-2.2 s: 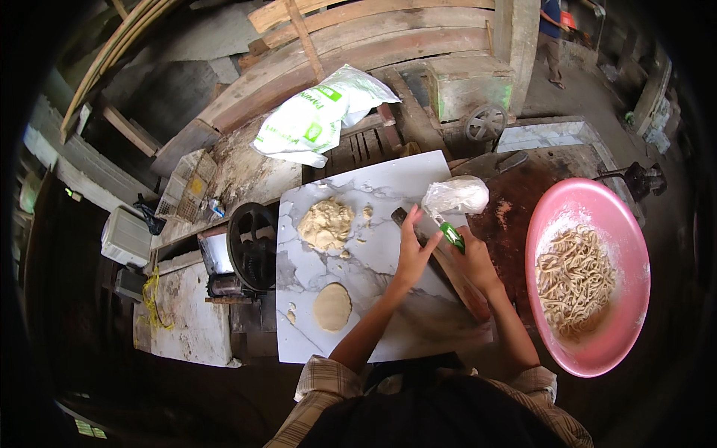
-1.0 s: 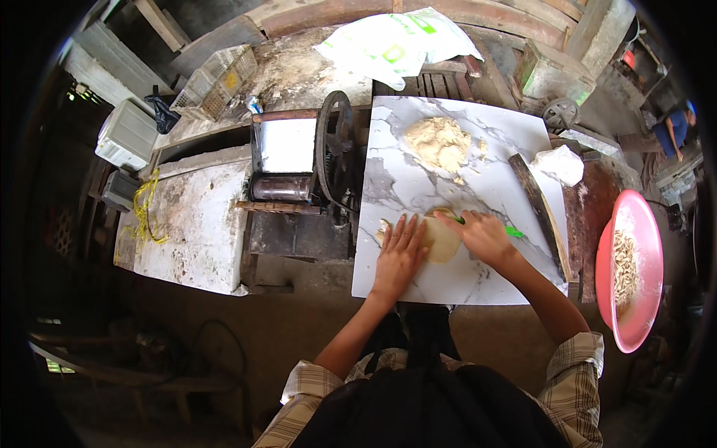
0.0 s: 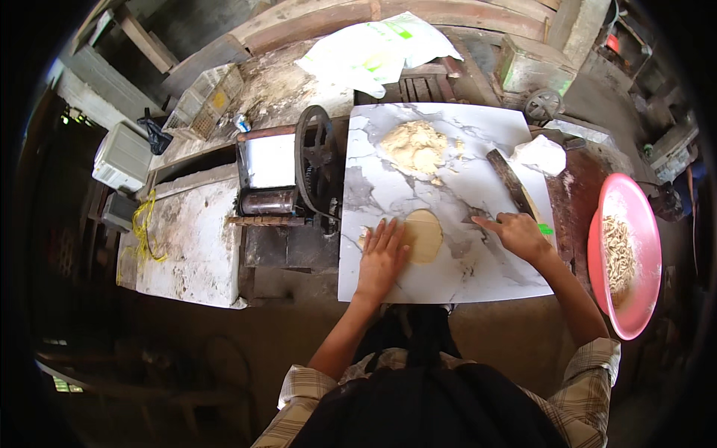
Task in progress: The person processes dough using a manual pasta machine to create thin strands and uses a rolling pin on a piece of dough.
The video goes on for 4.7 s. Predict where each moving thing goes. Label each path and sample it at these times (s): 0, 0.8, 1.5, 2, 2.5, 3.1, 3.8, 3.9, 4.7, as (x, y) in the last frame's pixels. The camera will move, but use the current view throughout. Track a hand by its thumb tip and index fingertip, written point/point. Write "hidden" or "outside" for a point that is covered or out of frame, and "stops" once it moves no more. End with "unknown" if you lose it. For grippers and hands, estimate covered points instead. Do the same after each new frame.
green-handled knife: (511, 224) (487, 215) (487, 215) (472, 207) (463, 247) (442, 254) (428, 284) (428, 287) (454, 230)
thin dough trimming: hidden (423, 206) (421, 152) hidden hidden hidden hidden hidden hidden
left hand: (403, 247)/(400, 225) (418, 217)/(418, 210) (414, 151)/(399, 140) (424, 227)/(424, 211) (428, 228)/(427, 213) (428, 222)/(430, 209) (433, 226)/(435, 217) (432, 226)/(435, 217) (441, 229)/(439, 220)
right hand: (502, 229)/(477, 218) (426, 226)/(425, 208) (422, 155)/(441, 142) (469, 223)/(479, 206) (457, 246)/(453, 213) (444, 259)/(447, 221) (438, 296)/(448, 257) (437, 300)/(447, 262) (455, 230)/(464, 211)

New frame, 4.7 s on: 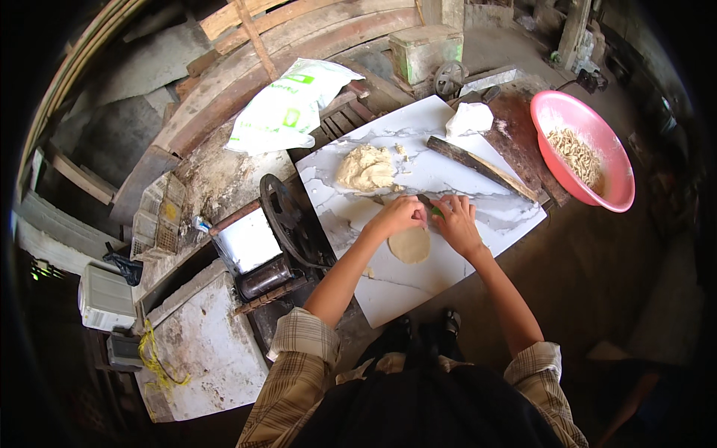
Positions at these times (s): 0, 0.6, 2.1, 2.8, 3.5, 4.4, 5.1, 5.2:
green-handled knife: (439, 212) hidden (407, 248) (422, 271) (471, 217) (439, 191) (451, 212) (448, 212)
thin dough trimming: (427, 227) (385, 177) hidden hidden hidden hidden hidden hidden
thin dough trimming: hidden hidden hidden hidden (399, 246) (378, 170) hidden hidden
left hand: (425, 225)/(420, 219) (381, 178)/(372, 176) (399, 256)/(394, 234) (399, 257)/(393, 236) (401, 249)/(395, 236) (375, 174)/(363, 171) (446, 273)/(425, 240) (448, 277)/(426, 245)
right hand: (438, 219)/(436, 200) (390, 176)/(395, 171) (420, 263)/(408, 228) (426, 289)/(416, 253) (472, 224)/(470, 200) (384, 170)/(392, 162) (454, 227)/(456, 206) (453, 226)/(452, 206)

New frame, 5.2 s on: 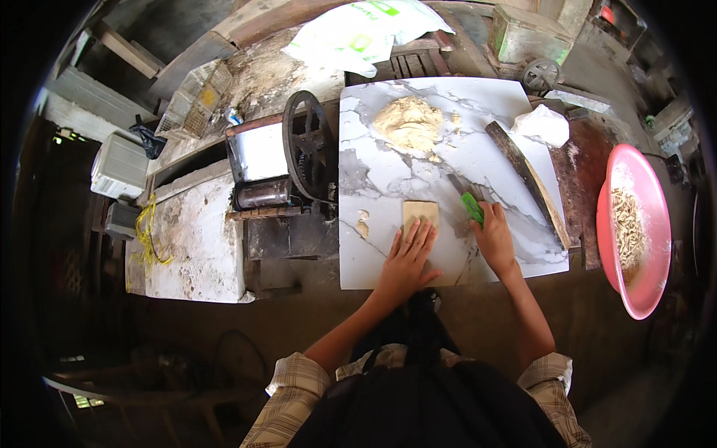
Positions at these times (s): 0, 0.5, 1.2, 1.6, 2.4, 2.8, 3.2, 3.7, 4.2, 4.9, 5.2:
green-handled knife: (472, 206) (450, 227) (450, 230) (465, 230) (479, 204) stops
curved dough trimming: hidden hidden (425, 238) (425, 238) (424, 239) (423, 237) (418, 138) (418, 129) hidden hidden hidden
left hand: (439, 272)/(432, 229) (436, 285)/(420, 246) unknown
right hand: (470, 223)/(479, 202) (459, 238)/(428, 223) (462, 236)/(430, 228) (481, 233)/(448, 227) (481, 212)/(479, 192) (430, 238)/(430, 227) (423, 145)/(429, 139) (430, 137)/(441, 120) (423, 223)/(424, 200) (426, 216)/(427, 200) (426, 218)/(424, 201)

